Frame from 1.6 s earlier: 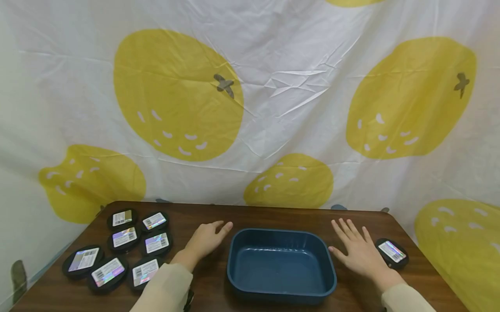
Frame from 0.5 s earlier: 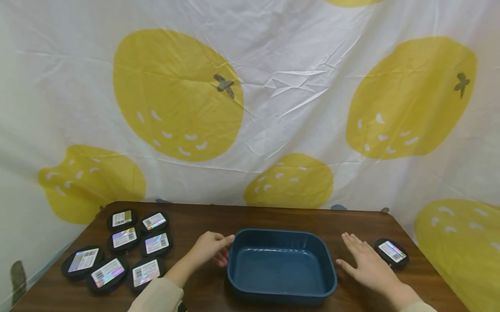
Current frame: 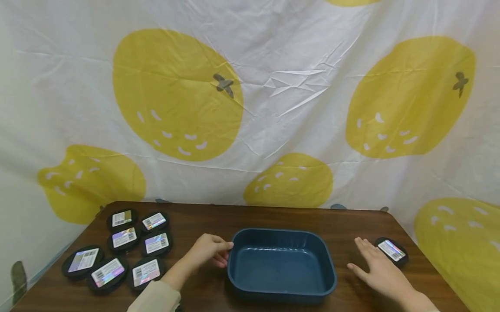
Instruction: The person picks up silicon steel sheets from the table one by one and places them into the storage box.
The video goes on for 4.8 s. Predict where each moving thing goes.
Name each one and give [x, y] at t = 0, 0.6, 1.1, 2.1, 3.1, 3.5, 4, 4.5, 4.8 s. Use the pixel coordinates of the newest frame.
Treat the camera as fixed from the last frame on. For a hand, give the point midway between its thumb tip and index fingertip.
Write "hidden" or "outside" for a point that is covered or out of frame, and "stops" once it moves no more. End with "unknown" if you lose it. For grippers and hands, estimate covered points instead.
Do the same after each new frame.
right hand: [340, 245] [358, 248] [372, 244] [379, 239] [379, 242] stops

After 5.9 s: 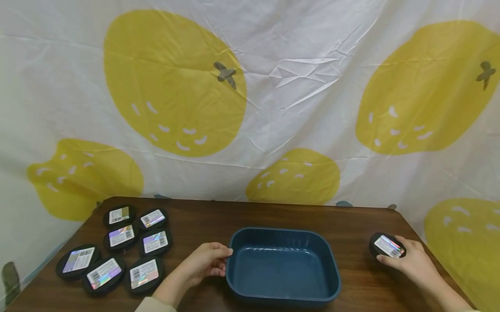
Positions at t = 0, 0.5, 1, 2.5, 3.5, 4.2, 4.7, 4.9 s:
black round disc with label: [388, 247] [375, 241] [360, 239] [318, 246] [308, 256] [303, 255] [300, 262] [299, 264]
right hand: [373, 238] [361, 234] [347, 233] [308, 239] [300, 249] [297, 250] [295, 255] [294, 256]

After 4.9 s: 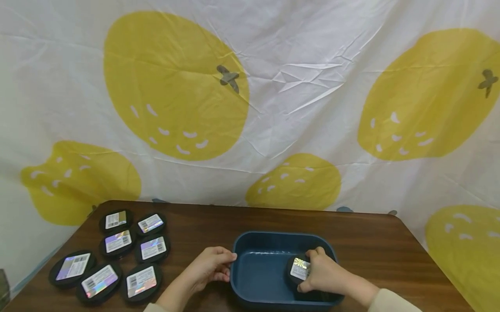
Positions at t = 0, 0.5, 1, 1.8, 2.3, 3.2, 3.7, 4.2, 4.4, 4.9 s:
right hand: [295, 263] [295, 265] [295, 267] [299, 264] [310, 251] [324, 257] [326, 261] stops

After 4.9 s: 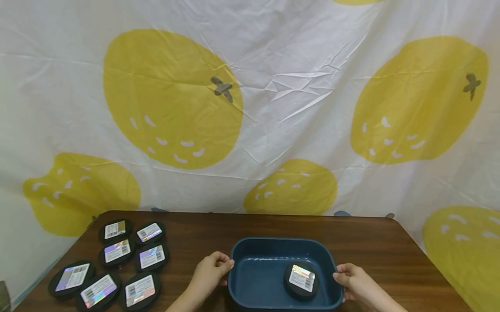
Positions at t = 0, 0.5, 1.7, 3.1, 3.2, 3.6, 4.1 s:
left hand: [231, 255] [230, 248] [216, 250] [174, 246] [171, 245] [152, 246] [127, 241]

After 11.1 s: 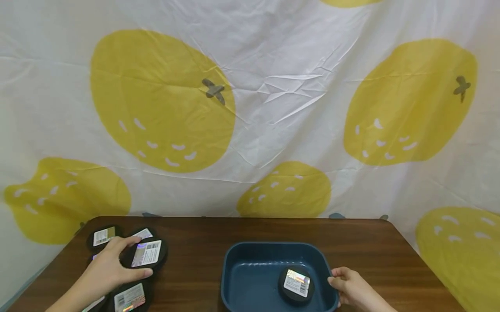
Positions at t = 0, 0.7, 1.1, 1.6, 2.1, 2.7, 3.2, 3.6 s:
black round disc with label: [145, 255] [171, 256] [189, 255] [202, 256] [225, 258] [250, 262] [261, 265] [272, 267]
left hand: [151, 247] [175, 248] [191, 246] [205, 247] [224, 250] [247, 254] [257, 257] [267, 259]

